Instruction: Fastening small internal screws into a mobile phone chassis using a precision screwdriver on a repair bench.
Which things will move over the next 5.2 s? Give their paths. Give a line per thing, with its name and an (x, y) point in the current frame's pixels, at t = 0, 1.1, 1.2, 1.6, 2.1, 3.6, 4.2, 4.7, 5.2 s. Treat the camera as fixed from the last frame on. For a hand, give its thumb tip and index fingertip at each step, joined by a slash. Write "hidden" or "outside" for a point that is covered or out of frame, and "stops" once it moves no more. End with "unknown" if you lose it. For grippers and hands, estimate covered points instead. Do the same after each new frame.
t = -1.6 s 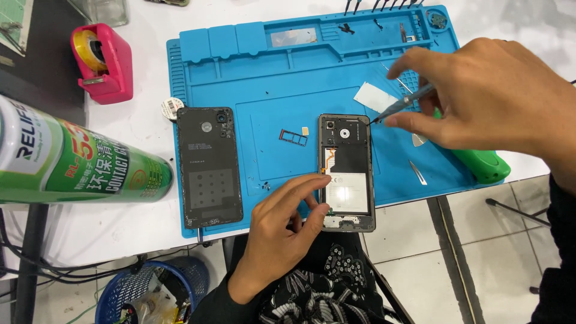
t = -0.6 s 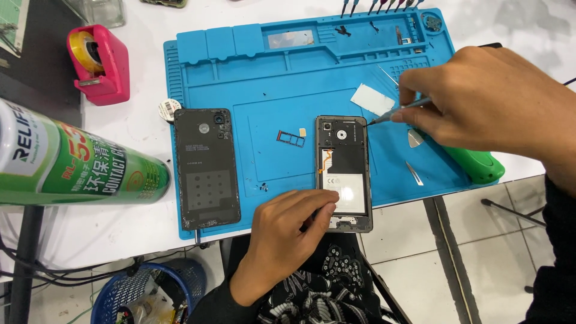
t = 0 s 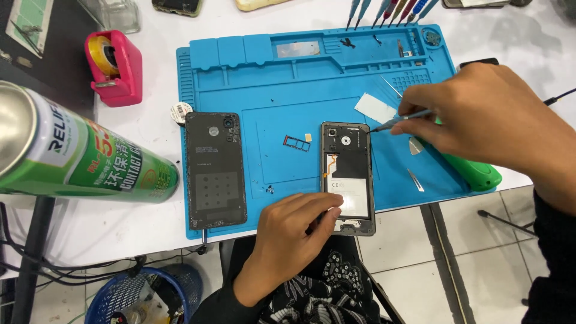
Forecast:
silver precision screwdriver: (405, 119) (373, 193) (374, 197) (381, 194) (380, 207) (394, 106) stops
left hand: (337, 210)/(341, 203) (317, 209)/(316, 211) (316, 211)/(313, 214) (313, 206)/(314, 205) (301, 204)/(308, 206) (341, 216)/(343, 198) stops
right hand: (399, 130)/(410, 117) (361, 197)/(372, 206) (369, 199)/(377, 209) (385, 192)/(391, 205) (380, 220)/(378, 198) (374, 129)/(408, 106) (385, 130)/(375, 83) (377, 126)/(406, 113) (389, 121)/(393, 108)

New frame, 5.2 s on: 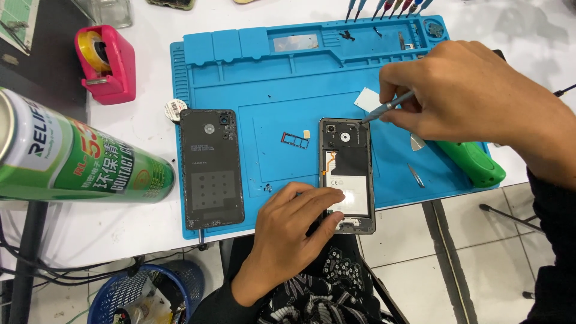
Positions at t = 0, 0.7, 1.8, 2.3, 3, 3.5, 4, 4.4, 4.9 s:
silver precision screwdriver: (396, 102) (371, 133) (341, 147) (351, 148) (356, 151) (353, 174) (354, 182) (332, 194) (311, 194)
left hand: (340, 214)/(342, 196) (341, 246)/(336, 252) (248, 206)/(259, 186) (244, 201)/(255, 186) (258, 195)/(270, 185) (240, 194)/(259, 176) (244, 196)/(264, 182) (228, 202)/(248, 184) (206, 218)/(228, 190)
right hand: (391, 116)/(395, 102) (377, 147)/(367, 131) (352, 157)/(344, 144) (363, 157)/(356, 148) (365, 162)/(358, 151) (365, 185)/(353, 173) (364, 191)/(355, 181) (345, 198)/(325, 197) (319, 193)/(298, 194)

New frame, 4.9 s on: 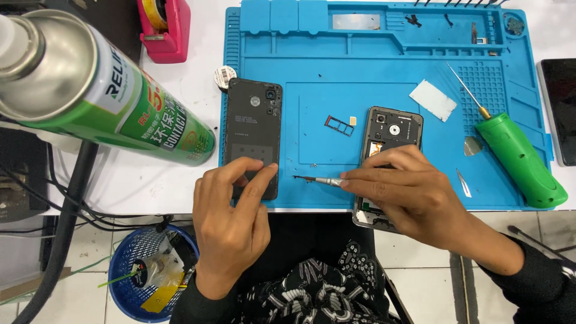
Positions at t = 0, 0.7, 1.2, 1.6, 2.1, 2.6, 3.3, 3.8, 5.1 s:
silver precision screwdriver: (356, 185) (408, 191) (426, 209) (430, 217) (420, 214) (427, 211) (485, 107) (440, 100) (414, 83)
left hand: (246, 191)/(273, 168) (340, 204)/(338, 182) (348, 204)/(349, 204) (357, 208)/(356, 208) (352, 205)/(351, 205) (359, 200)/(361, 195) (367, 199)/(355, 209) stops
right hand: (364, 186)/(342, 183) (427, 191)/(410, 184) (446, 213)/(426, 201) (452, 224)/(432, 207) (441, 225)/(431, 209) (455, 217)/(434, 202) (497, 106)/(497, 103) (445, 107)/(441, 98) (410, 104)/(402, 58)

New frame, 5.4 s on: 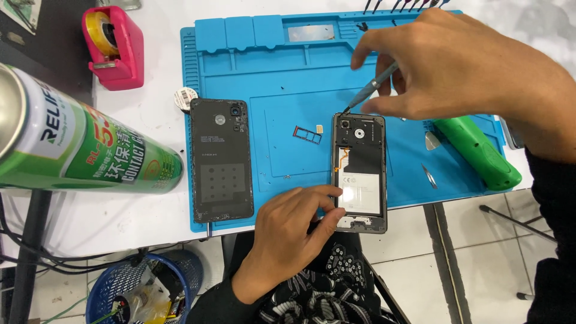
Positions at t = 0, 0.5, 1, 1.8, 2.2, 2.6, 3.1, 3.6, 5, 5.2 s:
silver precision screwdriver: (373, 86) (375, 87) (371, 89) (372, 193) (368, 193) (375, 198) (417, 104) (399, 97) stops
left hand: (342, 208)/(327, 215) (341, 209)/(327, 215) (341, 209)/(327, 215) (289, 197)/(298, 216) (294, 196)/(299, 218) (303, 201)/(308, 214) (337, 213)/(341, 190) (335, 213)/(342, 194) stops
right hand: (378, 103)/(364, 67) (357, 102)/(399, 85) (369, 101)/(374, 89) (386, 204)/(377, 182) (379, 205)/(367, 187) (385, 214)/(370, 188) (429, 111)/(424, 103) (407, 102)/(397, 98) (388, 105)/(426, 97) (398, 106)/(404, 92)

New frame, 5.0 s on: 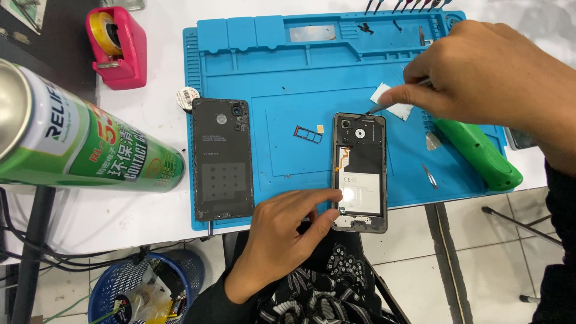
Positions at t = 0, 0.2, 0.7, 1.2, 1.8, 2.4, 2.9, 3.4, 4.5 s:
silver precision screwdriver: (400, 95) (399, 94) (397, 96) (400, 101) (408, 152) (377, 195) (380, 201) (391, 193) (395, 192)
left hand: (335, 213)/(342, 196) (336, 213)/(341, 196) (337, 214)/(342, 196) (339, 214)/(343, 197) (323, 205)/(317, 173) (320, 207)/(326, 210) (323, 212)/(324, 216) (319, 203)/(322, 210) (326, 205)/(325, 212)
right hand: (389, 105)/(427, 97) (399, 106)/(405, 92) (379, 124)/(389, 84) (396, 111)/(400, 97) (414, 166)/(408, 145) (386, 205)/(375, 197) (383, 210)/(374, 206) (404, 200)/(403, 195) (400, 203)/(399, 190)

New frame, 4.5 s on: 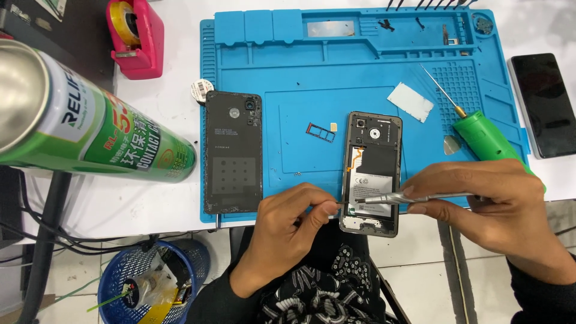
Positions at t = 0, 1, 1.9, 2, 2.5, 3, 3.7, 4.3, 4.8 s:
silver precision screwdriver: (407, 197) (416, 116) (397, 107) (394, 102) (395, 100) (393, 98) (390, 102) (403, 121) (382, 175)
left hand: (334, 206)/(334, 213) (343, 211)/(349, 192) (341, 212)/(348, 197) (342, 213)/(348, 198) (342, 213)/(348, 197) (344, 212)/(351, 195) (346, 214)/(351, 198) (337, 206)/(343, 187) (337, 210)/(337, 191)
right hand: (412, 209)/(411, 195) (426, 121)/(417, 118) (382, 121)/(422, 113) (381, 126)/(380, 75) (379, 107)/(425, 106) (398, 105)/(393, 95) (376, 117)/(397, 103) (391, 134)/(400, 125) (372, 180)/(375, 184)

